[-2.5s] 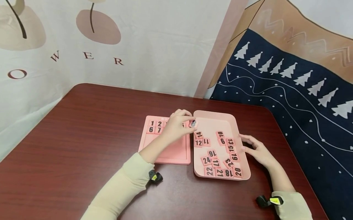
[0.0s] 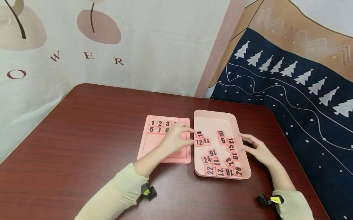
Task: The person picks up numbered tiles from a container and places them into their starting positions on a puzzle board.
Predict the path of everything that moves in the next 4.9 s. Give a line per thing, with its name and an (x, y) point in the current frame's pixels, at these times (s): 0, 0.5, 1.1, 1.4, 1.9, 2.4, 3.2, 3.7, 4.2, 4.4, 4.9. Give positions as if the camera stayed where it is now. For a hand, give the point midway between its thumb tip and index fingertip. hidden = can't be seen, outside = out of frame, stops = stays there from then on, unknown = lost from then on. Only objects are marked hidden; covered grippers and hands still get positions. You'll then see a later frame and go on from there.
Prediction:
pink number 9 tile: (223, 141) (223, 141) (223, 141) (223, 141) (223, 141) (225, 145) (223, 130) (198, 124) (180, 124) (176, 127) (174, 130)
left hand: (190, 137) (211, 150) (221, 142) (221, 142) (218, 141) (218, 146) (216, 132) (191, 127) (174, 127) (170, 129) (169, 132)

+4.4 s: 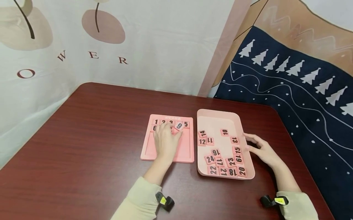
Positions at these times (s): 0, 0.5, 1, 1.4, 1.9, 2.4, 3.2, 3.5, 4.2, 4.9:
left hand: (174, 128) (172, 131) (173, 135) (175, 132) (175, 130) (193, 132) (222, 129) (222, 129) (220, 131) (223, 131)

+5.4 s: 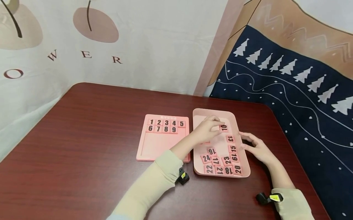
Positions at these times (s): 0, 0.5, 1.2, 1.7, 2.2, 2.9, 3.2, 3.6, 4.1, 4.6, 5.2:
pink number 10 tile: (224, 128) (214, 129) (188, 130) (177, 135) (176, 142) (176, 143) (176, 143) (177, 142) (182, 133) (182, 131) (182, 130)
left hand: (219, 128) (209, 129) (182, 130) (171, 135) (172, 142) (171, 144) (172, 145) (173, 143) (178, 134) (177, 131) (179, 131)

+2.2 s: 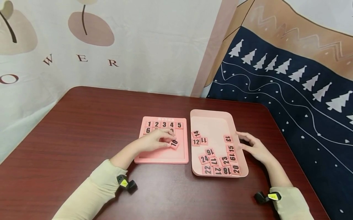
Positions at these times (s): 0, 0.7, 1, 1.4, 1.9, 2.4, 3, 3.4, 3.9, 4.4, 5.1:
pink number 10 tile: (174, 144) (174, 145) (174, 144) (175, 144) (180, 134) (180, 132) stops
left hand: (169, 143) (169, 146) (170, 147) (170, 145) (176, 135) (175, 133) (176, 132) (190, 132) (204, 140) (201, 142) (205, 138)

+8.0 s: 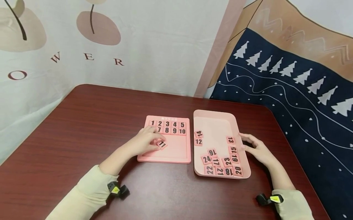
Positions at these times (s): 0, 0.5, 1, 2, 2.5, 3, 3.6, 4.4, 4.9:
pink number 11 tile: (162, 144) (157, 139) (151, 137) stops
left hand: (158, 145) (151, 140) (144, 138) (148, 138) (169, 140) (197, 142) (196, 142) (197, 144) (200, 140)

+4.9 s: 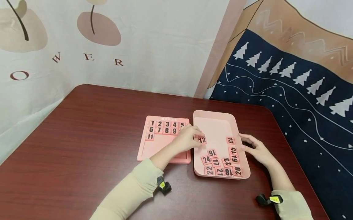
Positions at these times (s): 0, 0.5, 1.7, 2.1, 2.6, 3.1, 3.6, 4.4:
pink number 12 tile: (202, 140) (190, 136) (159, 137) stops
left hand: (199, 141) (187, 136) (156, 138) (153, 138) (152, 138) (169, 140) (203, 145) (231, 135)

